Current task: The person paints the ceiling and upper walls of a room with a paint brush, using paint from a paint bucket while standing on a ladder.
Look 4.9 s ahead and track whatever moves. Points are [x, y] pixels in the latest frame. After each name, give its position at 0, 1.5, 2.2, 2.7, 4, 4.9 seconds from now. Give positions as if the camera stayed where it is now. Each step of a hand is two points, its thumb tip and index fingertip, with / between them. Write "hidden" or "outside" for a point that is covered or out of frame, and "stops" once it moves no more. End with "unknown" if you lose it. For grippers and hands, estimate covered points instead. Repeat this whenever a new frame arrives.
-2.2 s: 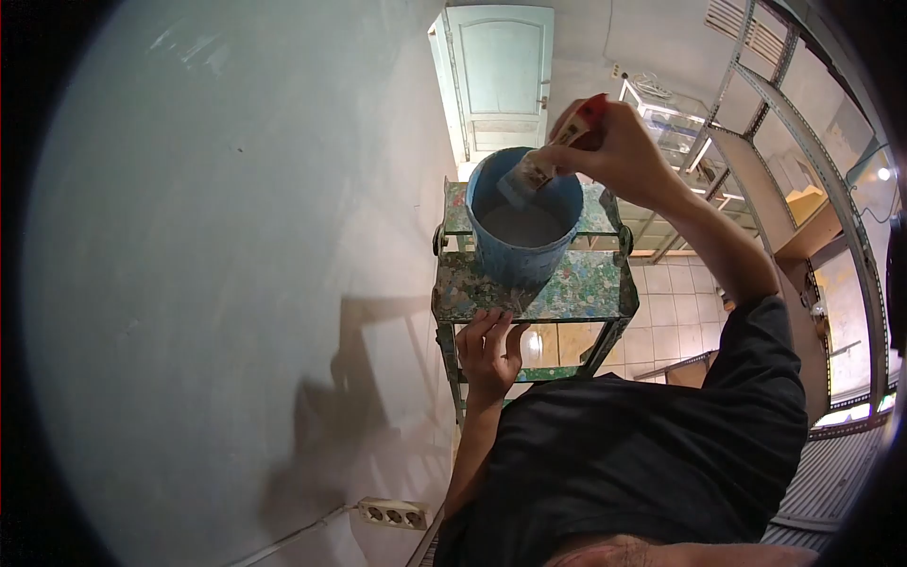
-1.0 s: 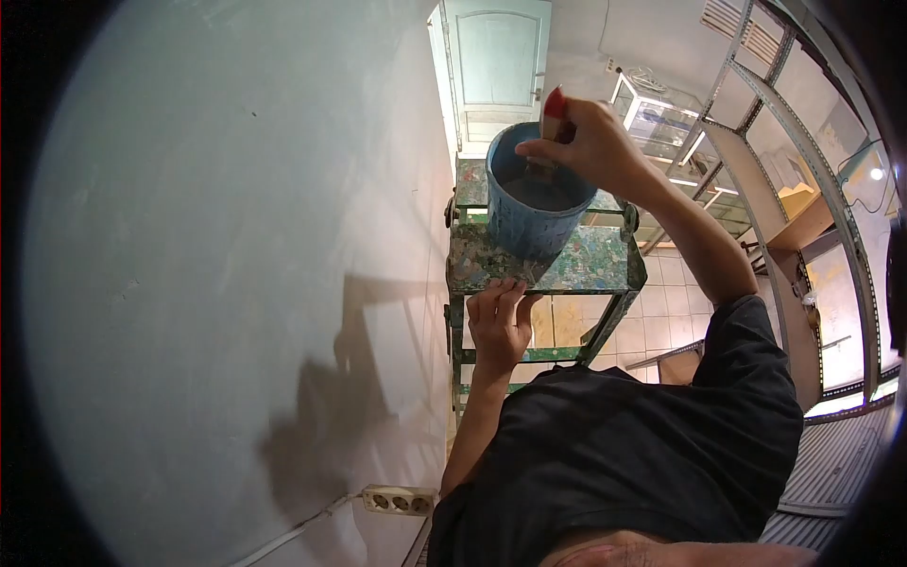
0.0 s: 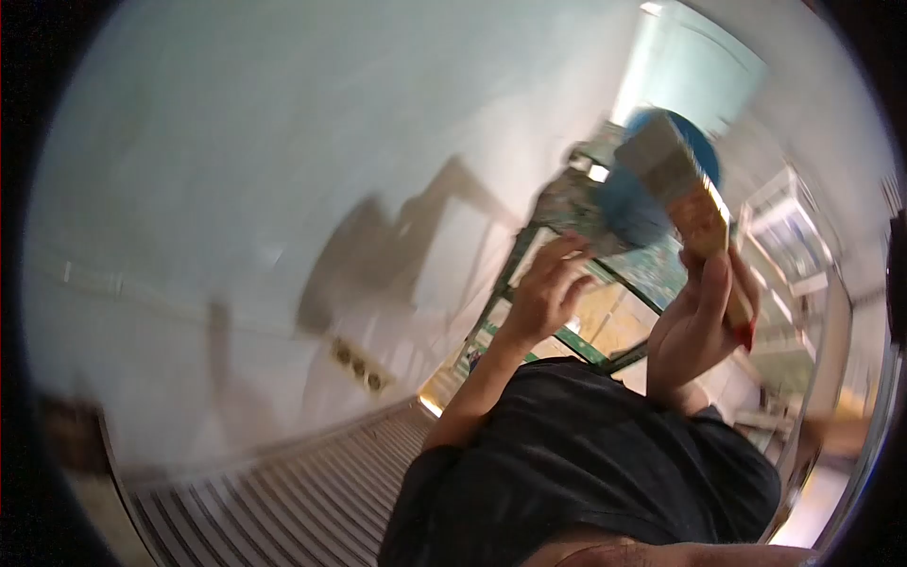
paint brush with red-tipped handle: [697, 224] [239, 473] [217, 469] [213, 478] [226, 447] [222, 455]
right hand: [714, 270]/[729, 248] [266, 476]/[249, 478] [236, 475]/[225, 473] [234, 487]/[222, 483] [253, 457]/[237, 453] [250, 465]/[236, 462]

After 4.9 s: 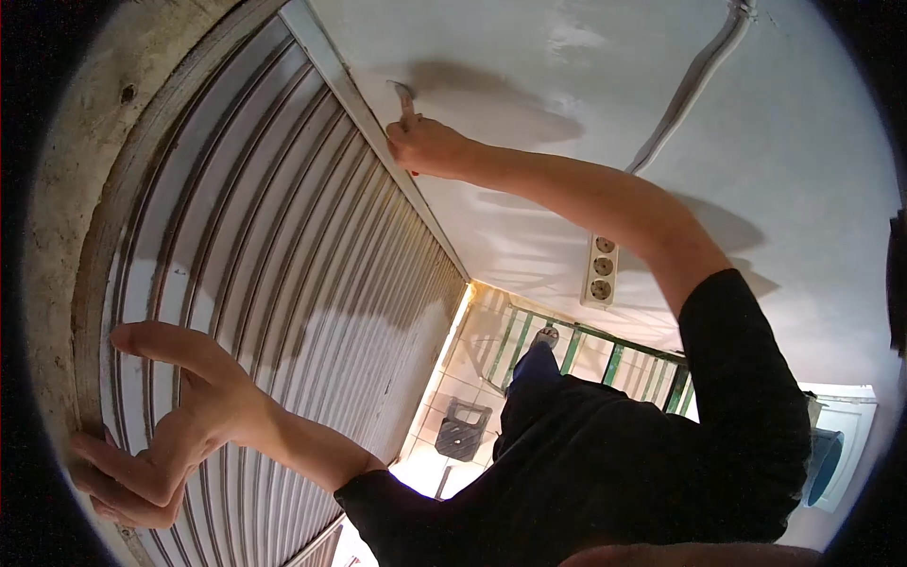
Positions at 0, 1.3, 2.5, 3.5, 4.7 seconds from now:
paint brush with red-tipped handle: [410, 119] [386, 119] [559, 188] [377, 142] [579, 190]
right hand: [413, 161]/[412, 140] [371, 155]/[374, 147] [547, 226]/[548, 214] [382, 170]/[382, 163] [571, 226]/[569, 213]

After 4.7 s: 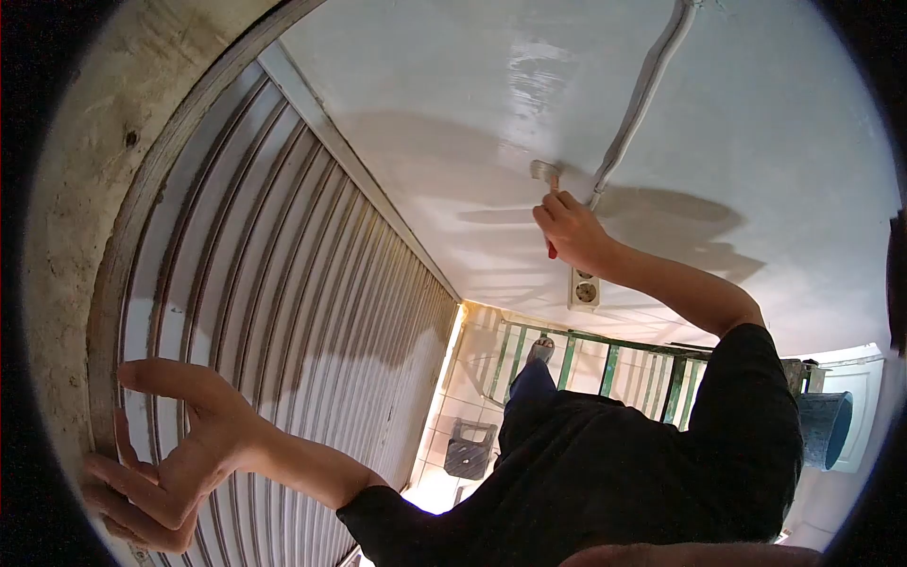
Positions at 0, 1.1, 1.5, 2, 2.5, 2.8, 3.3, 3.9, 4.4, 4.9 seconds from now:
paint brush with red-tipped handle: [553, 198] [363, 178] [367, 165] [487, 180] [523, 199] [436, 183] [366, 181] [556, 201] [475, 198] [424, 176]
left hand: [132, 349]/[91, 440] [127, 367]/[95, 458] [123, 345]/[99, 458] [131, 353]/[94, 446] [128, 371]/[88, 448] [136, 371]/[93, 445] [140, 366]/[91, 432] [133, 369]/[92, 447] [134, 368]/[91, 451] [139, 376]/[93, 444]
right hand: [549, 234]/[545, 221] [364, 209]/[359, 200] [372, 199]/[364, 187] [497, 224]/[488, 206] [520, 236]/[516, 223] [429, 211]/[429, 201] [369, 206]/[361, 196] [550, 232]/[552, 222] [467, 223]/[470, 215] [424, 215]/[417, 200]

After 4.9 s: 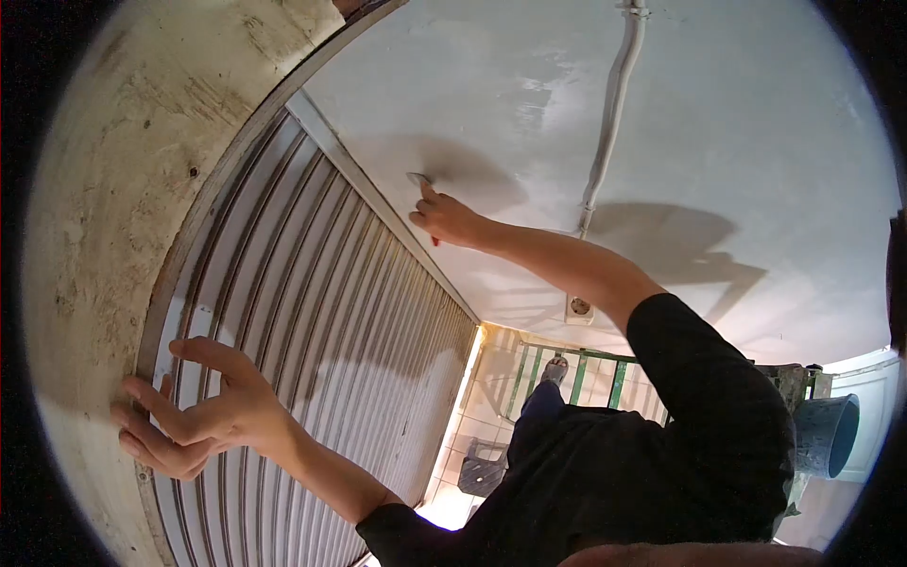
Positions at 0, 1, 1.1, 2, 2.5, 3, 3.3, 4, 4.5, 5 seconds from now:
paint brush with red-tipped handle: [429, 200] [471, 200] [430, 196] [627, 266] [706, 304] [749, 331] [799, 372] hidden [854, 450] [833, 450]
left hand: [175, 343]/[128, 382] [165, 334]/[127, 383] [169, 334]/[126, 384] [179, 343]/[136, 374] [219, 343]/[174, 392] [628, 333]/[630, 312] [727, 401]/[743, 365] [793, 470]/[839, 396] [788, 463]/[837, 399] [785, 458]/[837, 394]
right hand: [430, 235]/[423, 222] [456, 230]/[455, 218] [416, 227]/[412, 213] [624, 262]/[629, 265] [707, 294]/[711, 289] [745, 328]/[754, 325] [788, 372]/[803, 378] unknown

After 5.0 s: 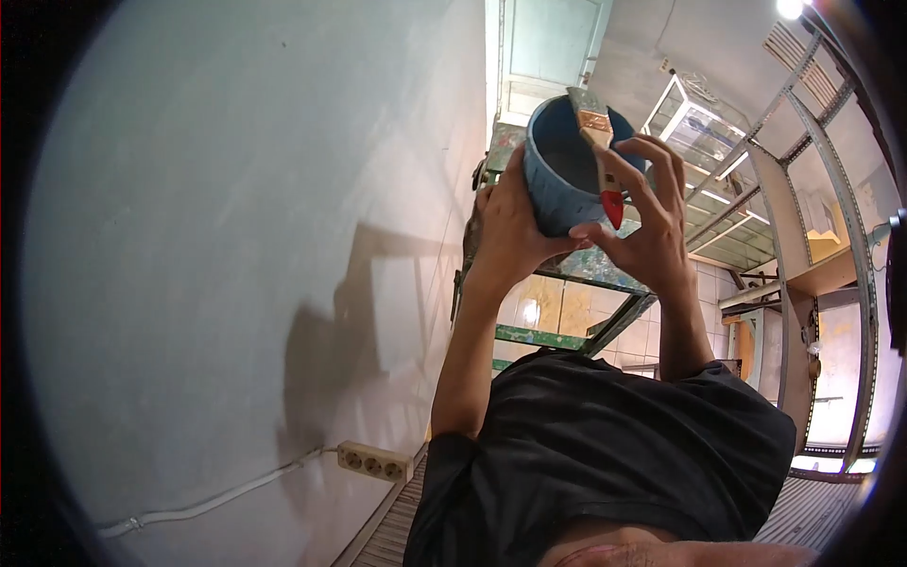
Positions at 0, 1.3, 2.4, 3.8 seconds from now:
paint brush with red-tipped handle: [599, 152] [582, 142] [529, 125] hidden
blue paint bucket: [578, 167] [556, 162] [533, 173] [547, 152]
left hand: [588, 247]/[519, 145] [582, 245]/[534, 165] [573, 244]/[543, 206] [573, 231]/[537, 163]
right hand: [568, 236]/[599, 148] [705, 177]/[696, 163] [679, 277]/[669, 234] [668, 282]/[651, 273]

